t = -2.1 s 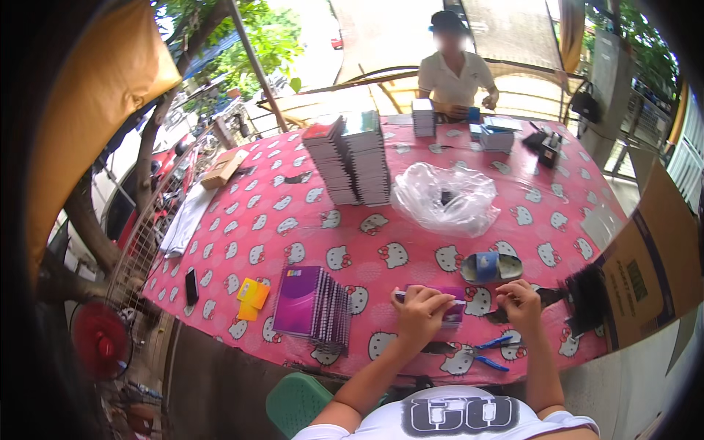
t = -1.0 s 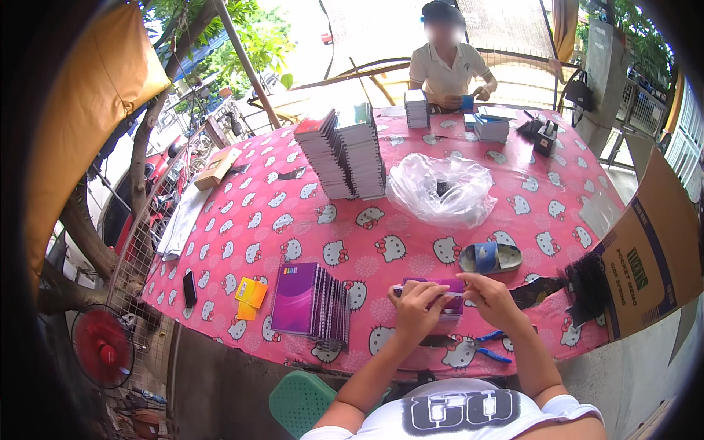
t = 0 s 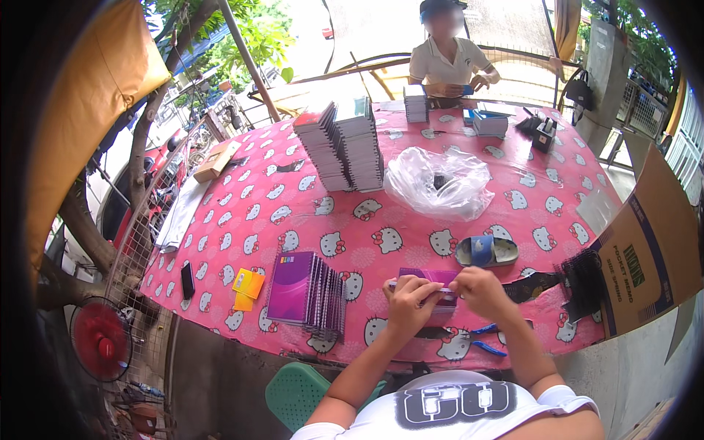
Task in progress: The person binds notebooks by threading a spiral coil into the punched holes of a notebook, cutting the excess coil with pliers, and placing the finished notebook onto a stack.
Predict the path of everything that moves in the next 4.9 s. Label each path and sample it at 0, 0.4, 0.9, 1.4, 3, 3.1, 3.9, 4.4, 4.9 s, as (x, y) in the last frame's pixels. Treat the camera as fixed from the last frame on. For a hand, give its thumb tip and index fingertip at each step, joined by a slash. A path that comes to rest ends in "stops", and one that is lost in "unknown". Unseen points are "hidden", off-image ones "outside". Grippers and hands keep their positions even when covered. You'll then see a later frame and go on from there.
blue slide sandal: (486, 251) (482, 250) (473, 262) (472, 242) (481, 253) stops
blue-handled pliers: (480, 338) (480, 338) (480, 338) (480, 338) (448, 325) (446, 325) (492, 324) stops
purple notebook: (427, 289) (429, 289) (437, 286) (434, 284) (434, 284) (431, 284) (287, 283) stops
purple notebook: hidden hidden hidden hidden (406, 279) (406, 279) (432, 285) (425, 283) (424, 280)
black spiral coil: (451, 290) (443, 289) (455, 287) (436, 277) (444, 282) (441, 283) (307, 284) hidden hidden
left hand: (441, 294)/(439, 286) (442, 293)/(435, 279) (449, 292)/(439, 282) (422, 280)/(415, 267) (426, 306)/(425, 302) (424, 303)/(422, 303) (259, 301)/(255, 299) (435, 287)/(438, 276) (445, 282)/(445, 276)
right hand: (456, 284)/(461, 284) (493, 267)/(504, 241) (488, 265)/(483, 248) (475, 258)/(468, 241) (449, 324)/(445, 321) (452, 316)/(440, 325) (445, 284)/(457, 275) (435, 292)/(446, 279) (557, 280)/(565, 274)

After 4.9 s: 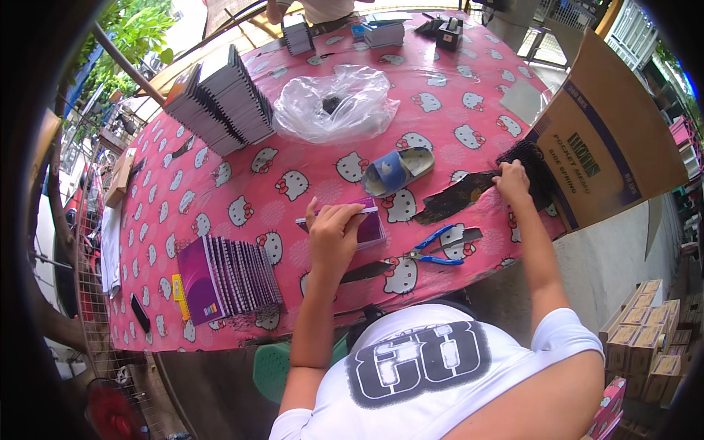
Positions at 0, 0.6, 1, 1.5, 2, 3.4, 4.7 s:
blue slide sandal: (398, 170) (398, 170) (398, 170) (398, 170) (435, 165) (347, 166) (374, 170)
blue-handled pliers: (432, 250) (432, 250) (432, 250) (432, 250) (432, 250) (432, 250) (371, 267)
black spiral coil: (508, 167) (396, 199) (392, 207) (379, 217) (383, 218) (349, 206) (346, 221)
left hand: (362, 215)/(360, 207) (366, 219)/(360, 211) (366, 217)/(358, 209) (363, 225)/(355, 215) (370, 225)/(353, 218) (320, 223)/(310, 208) (341, 253)/(333, 250)
right hand: (495, 178)/(503, 170) (393, 204)/(389, 192) (382, 210)/(382, 199) (383, 211)/(380, 200) (407, 182)/(400, 158) (371, 163)/(364, 145) (387, 263)/(377, 261)

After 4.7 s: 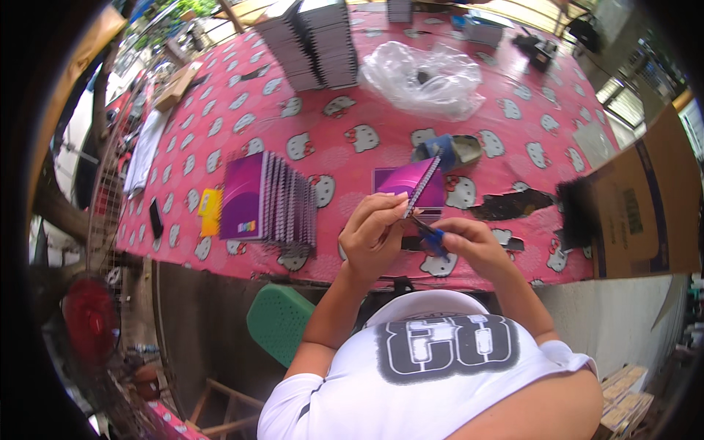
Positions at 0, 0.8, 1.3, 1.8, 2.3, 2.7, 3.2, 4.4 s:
blue slide sandal: (448, 151) (448, 151) (448, 151) (448, 151) (448, 151) (448, 151) (494, 170) (437, 141)
blue-handled pliers: (430, 235) (475, 252) stops
purple notebook: (411, 184) (245, 194) stops
purple notebook: (383, 181) (408, 187) (410, 178) (414, 179) (415, 177) (411, 182) (420, 184) (421, 186)
black spiral coil: (424, 183) (266, 195) stops
black spiral coil: hidden hidden hidden (466, 177) (451, 176) (439, 182) (445, 187) (428, 174)
left hand: (410, 212)/(406, 204) (256, 148)/(263, 136) (425, 190)/(427, 170) (433, 183)/(427, 171) (432, 181)/(423, 169) (426, 188)/(420, 175) (436, 193)/(421, 177) (398, 180)/(392, 165)
right hand: (443, 238)/(431, 235) (430, 187)/(441, 178) (431, 192)/(437, 177) (467, 193)/(463, 177) (449, 190)/(447, 175) (444, 183)/(444, 167) (478, 172)/(476, 151) (457, 157)/(457, 138)

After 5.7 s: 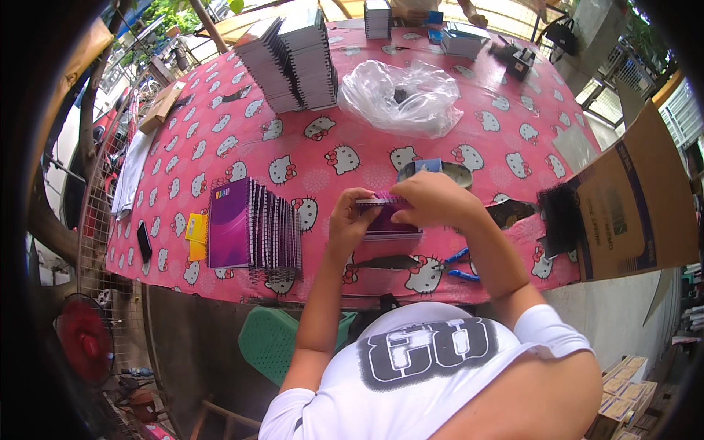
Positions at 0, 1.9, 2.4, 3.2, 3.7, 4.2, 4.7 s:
blue-handled pliers: (458, 265) (458, 265) (458, 265) (433, 251) (407, 251) (470, 260) (470, 260)
purple notebook: (385, 209) (373, 209) (374, 207) (386, 203) (392, 207) (228, 216) (228, 216)
black spiral coil: (385, 200) (375, 203) (374, 201) (400, 205) (394, 201) (248, 216) (248, 216)
left hand: (379, 208)/(370, 194) (372, 211)/(369, 198) (370, 213)/(366, 195) (396, 227)/(392, 224) (374, 228)/(366, 228) (197, 246)/(197, 244) (281, 226)/(257, 205)
right hand: (396, 220)/(402, 202) (381, 205)/(387, 200) (384, 227)/(386, 206) (432, 265)/(440, 238) (424, 250)/(412, 247) (445, 221)/(450, 201) (551, 206)/(557, 203)

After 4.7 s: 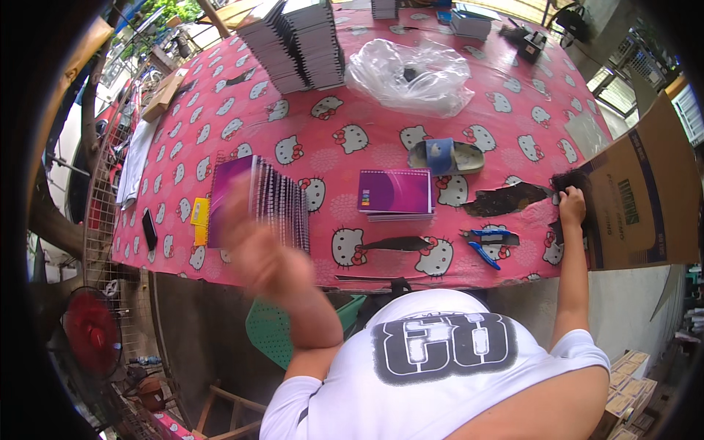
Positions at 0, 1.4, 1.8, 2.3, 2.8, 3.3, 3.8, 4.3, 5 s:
blue slide sandal: (445, 157) (445, 157) (445, 157) (445, 157) (445, 157) (491, 165) (432, 146) (446, 136) (432, 139)
purple notebook: (395, 191) (396, 189) (397, 188) (399, 188) (399, 189) (419, 183) (412, 184) stops
black spiral coil: (565, 189) (451, 186) (440, 184) (438, 185) (431, 191) (442, 183) (418, 178) (412, 173) (413, 174)
left hand: (286, 210)/(261, 188) (418, 190)/(412, 178) (417, 189)/(411, 178) (416, 190)/(412, 180) (418, 193)/(417, 185) (426, 186)/(417, 172) (405, 180)/(392, 163) (382, 177)/(375, 158) (379, 179)/(376, 164)
right hand: (561, 193)/(568, 191) (445, 189)/(440, 177) (439, 190)/(433, 174) (429, 188)/(437, 177) (440, 176)/(443, 166) (469, 169)/(468, 149) (452, 161)/(445, 145) (437, 158)/(423, 138) (460, 152)/(457, 134)

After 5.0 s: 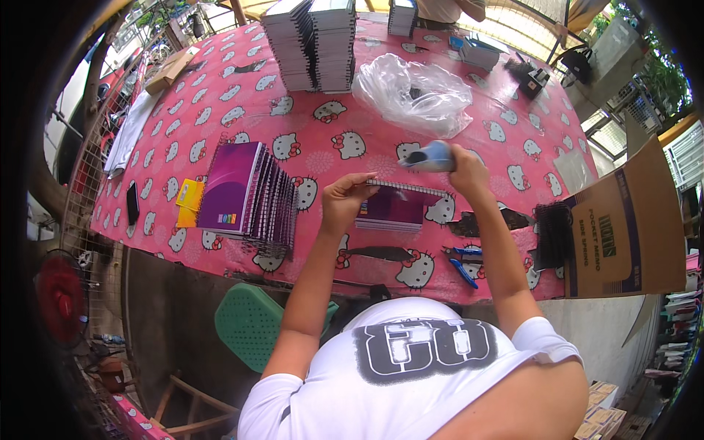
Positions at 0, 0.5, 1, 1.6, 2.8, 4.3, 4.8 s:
blue slide sandal: (429, 157) (466, 183) stops
blue-handled pliers: (462, 262) (462, 262) (462, 262) (449, 239) (449, 269) stops
purple notebook: (400, 198) (400, 194) (396, 193) (404, 179) (223, 194) (221, 186) (221, 186)
black spiral coil: (407, 187) (400, 180) (396, 181) (413, 171) (229, 202) (239, 191) (239, 191)
left hand: (374, 187)/(373, 172) (394, 187)/(395, 172) (389, 186)/(390, 171) (409, 189)/(400, 183) (259, 118)/(241, 137) (394, 186)/(394, 179) (401, 195)/(399, 186)
right hand: (454, 174)/(453, 156) (413, 182)/(412, 169) (403, 182)/(405, 178) (446, 255)/(458, 228) (535, 206)/(540, 202) (532, 224)/(540, 222) (544, 218)/(548, 216)

